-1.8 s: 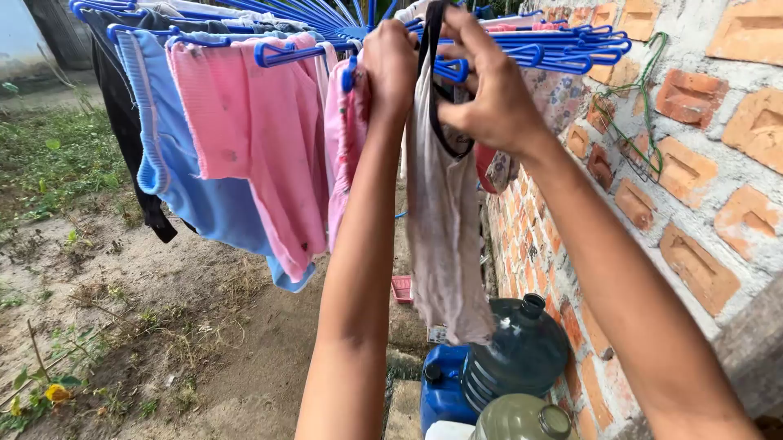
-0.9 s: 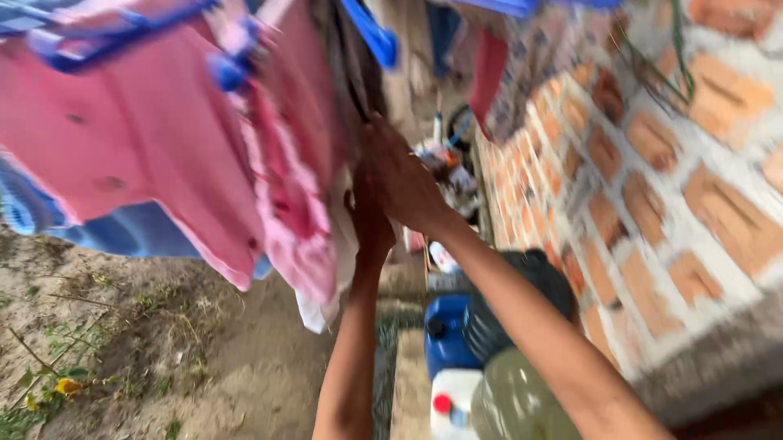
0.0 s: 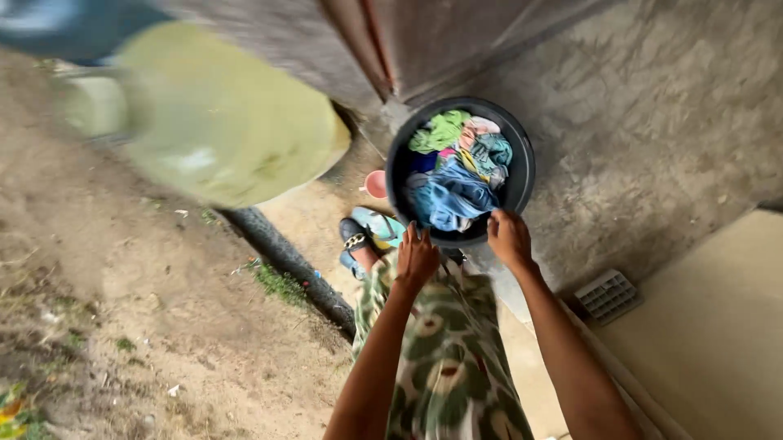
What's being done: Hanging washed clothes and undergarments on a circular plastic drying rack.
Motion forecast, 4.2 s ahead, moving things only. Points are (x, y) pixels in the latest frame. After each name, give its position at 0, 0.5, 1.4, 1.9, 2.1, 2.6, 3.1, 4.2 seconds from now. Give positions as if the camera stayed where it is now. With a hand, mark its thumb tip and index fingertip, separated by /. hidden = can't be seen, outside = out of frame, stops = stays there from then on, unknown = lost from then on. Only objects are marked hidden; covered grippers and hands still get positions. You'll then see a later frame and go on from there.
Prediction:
teal underwear with dark lettering: (492, 152) (496, 145) (514, 188) (549, 242) (561, 294) outside outside hidden
lime green underwear: (440, 130) (440, 130) (457, 121) (463, 242) (491, 341) outside outside outside
left hand: (438, 247)/(427, 224) (445, 141)/(430, 117) (440, 142)/(432, 139) (507, 248)/(485, 197) (523, 291)/(513, 255) (311, 358)/(366, 311) outside outside
right hand: (488, 220)/(492, 212) (486, 167)/(491, 158) (521, 205)/(534, 180) (558, 264)/(575, 205) (597, 325)/(588, 233) outside outside outside

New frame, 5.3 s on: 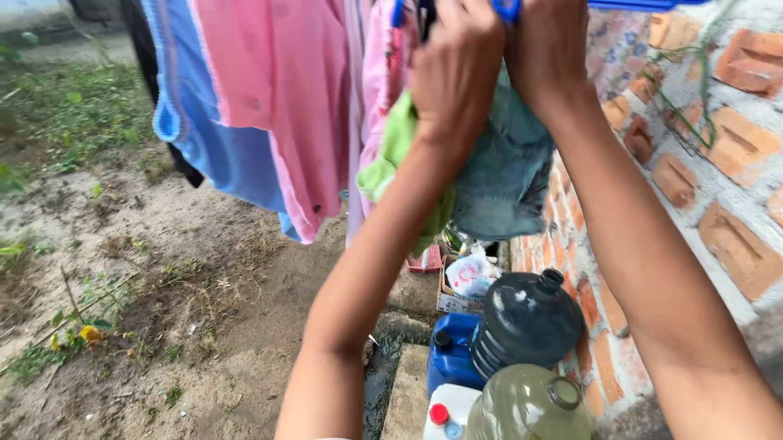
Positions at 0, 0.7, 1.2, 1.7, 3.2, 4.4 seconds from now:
teal underwear with dark lettering: (504, 159) (464, 173) stops
lime green underwear: (404, 171) (424, 266) (416, 277) (447, 280) (333, 107) (287, 107)
left hand: (470, 14)/(472, 29) (464, 175)/(457, 147) (373, 265)/(336, 257) (405, 239)/(394, 229) (321, 54)/(312, 42) (376, 266)/(352, 242)

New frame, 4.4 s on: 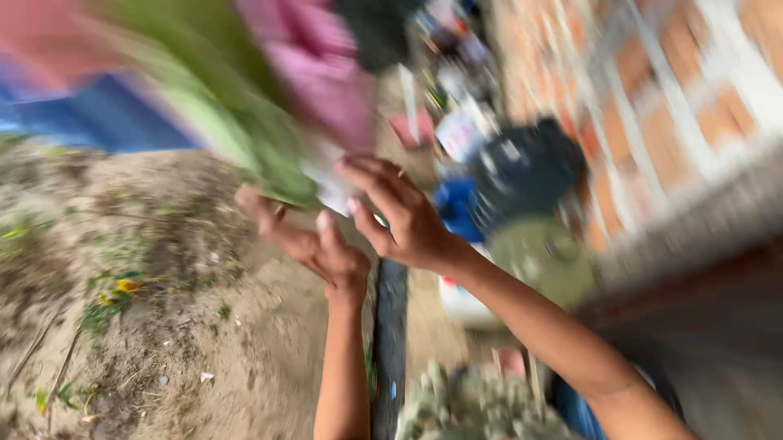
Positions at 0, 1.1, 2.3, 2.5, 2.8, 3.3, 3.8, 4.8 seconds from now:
light blue underwear: hidden (625, 395) outside (767, 435) outside (707, 254) outside outside
pale underwear with turquoise trim: hidden (575, 376) (652, 392) outside (674, 437) (606, 225) outside (357, 52)
left hand: (323, 212)/(286, 191) (589, 418)/(573, 378) (665, 397)/(664, 372) outside/(709, 426) (712, 435)/(700, 421) (675, 187)/(685, 156) outside outside
right hand: (359, 199)/(352, 162) (604, 416)/(615, 417) outside outside outside (688, 319)/(741, 228) unknown

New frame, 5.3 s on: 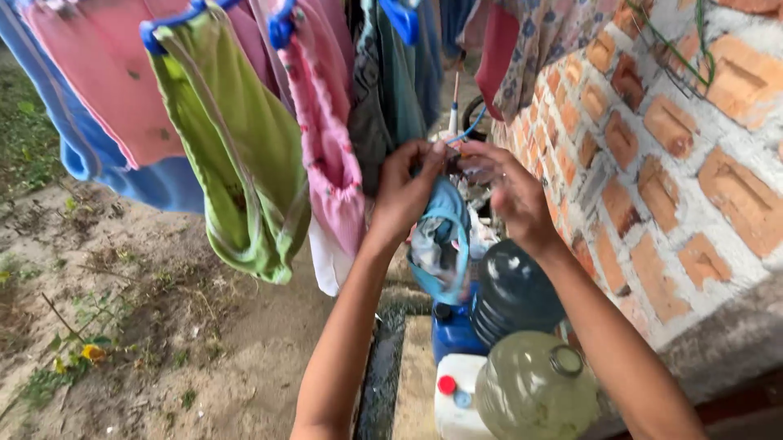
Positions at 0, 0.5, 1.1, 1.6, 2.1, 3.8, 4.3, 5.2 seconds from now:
pale underwear with turquoise trim: (440, 238) (551, 264) (514, 243) (504, 233) (539, 275) (602, 102) (527, 64) outside
left hand: (440, 146)/(441, 159) (531, 248)/(513, 207) (520, 215)/(528, 209) (536, 239)/(525, 204) (537, 276)/(531, 254) (595, 88)/outside outside (467, 9)/(459, 13)
right hand: (475, 182)/(473, 142) (565, 215)/(567, 204) (554, 265)/(555, 254) (504, 289)/(508, 268) (594, 245)/(551, 228) outside outside outside

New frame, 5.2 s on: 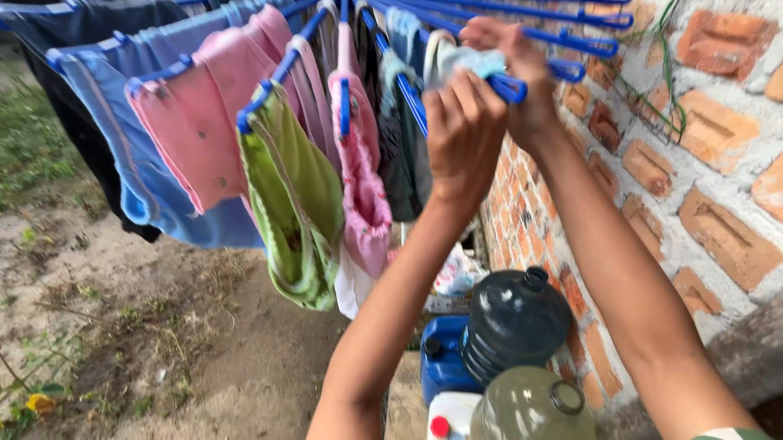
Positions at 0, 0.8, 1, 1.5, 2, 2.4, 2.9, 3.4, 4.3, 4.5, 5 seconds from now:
pale underwear with turquoise trim: (465, 64) (444, 98) (449, 149) (476, 227) hidden hidden hidden hidden hidden hidden hidden
left hand: (467, 82)/(461, 85) (451, 134)/(449, 101) (461, 191)/(461, 159) (463, 260)/(453, 254) outside outside outside outside outside outside outside
right hand: (493, 45)/(476, 31) (462, 140)/(459, 117) (475, 182)/(474, 158) (511, 258)/(520, 231) outside outside outside outside outside outside outside

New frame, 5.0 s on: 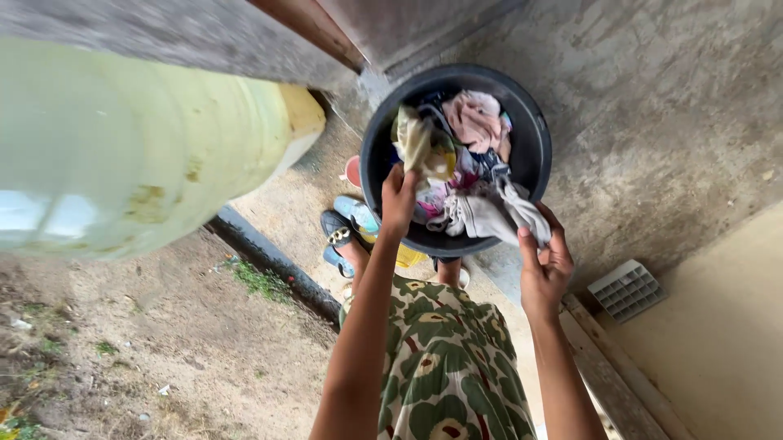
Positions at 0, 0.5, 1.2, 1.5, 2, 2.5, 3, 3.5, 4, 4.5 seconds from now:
cream underwear with yellow trim: (422, 144) (257, 329) hidden hidden hidden hidden hidden hidden hidden hidden
light grey underwear: (499, 214) (397, 379) hidden outside hidden hidden hidden hidden hidden hidden
left hand: (413, 171)/(412, 177) (324, 342)/(326, 328) unknown
right hand: (526, 228)/(531, 216) (394, 314)/(404, 267) unknown

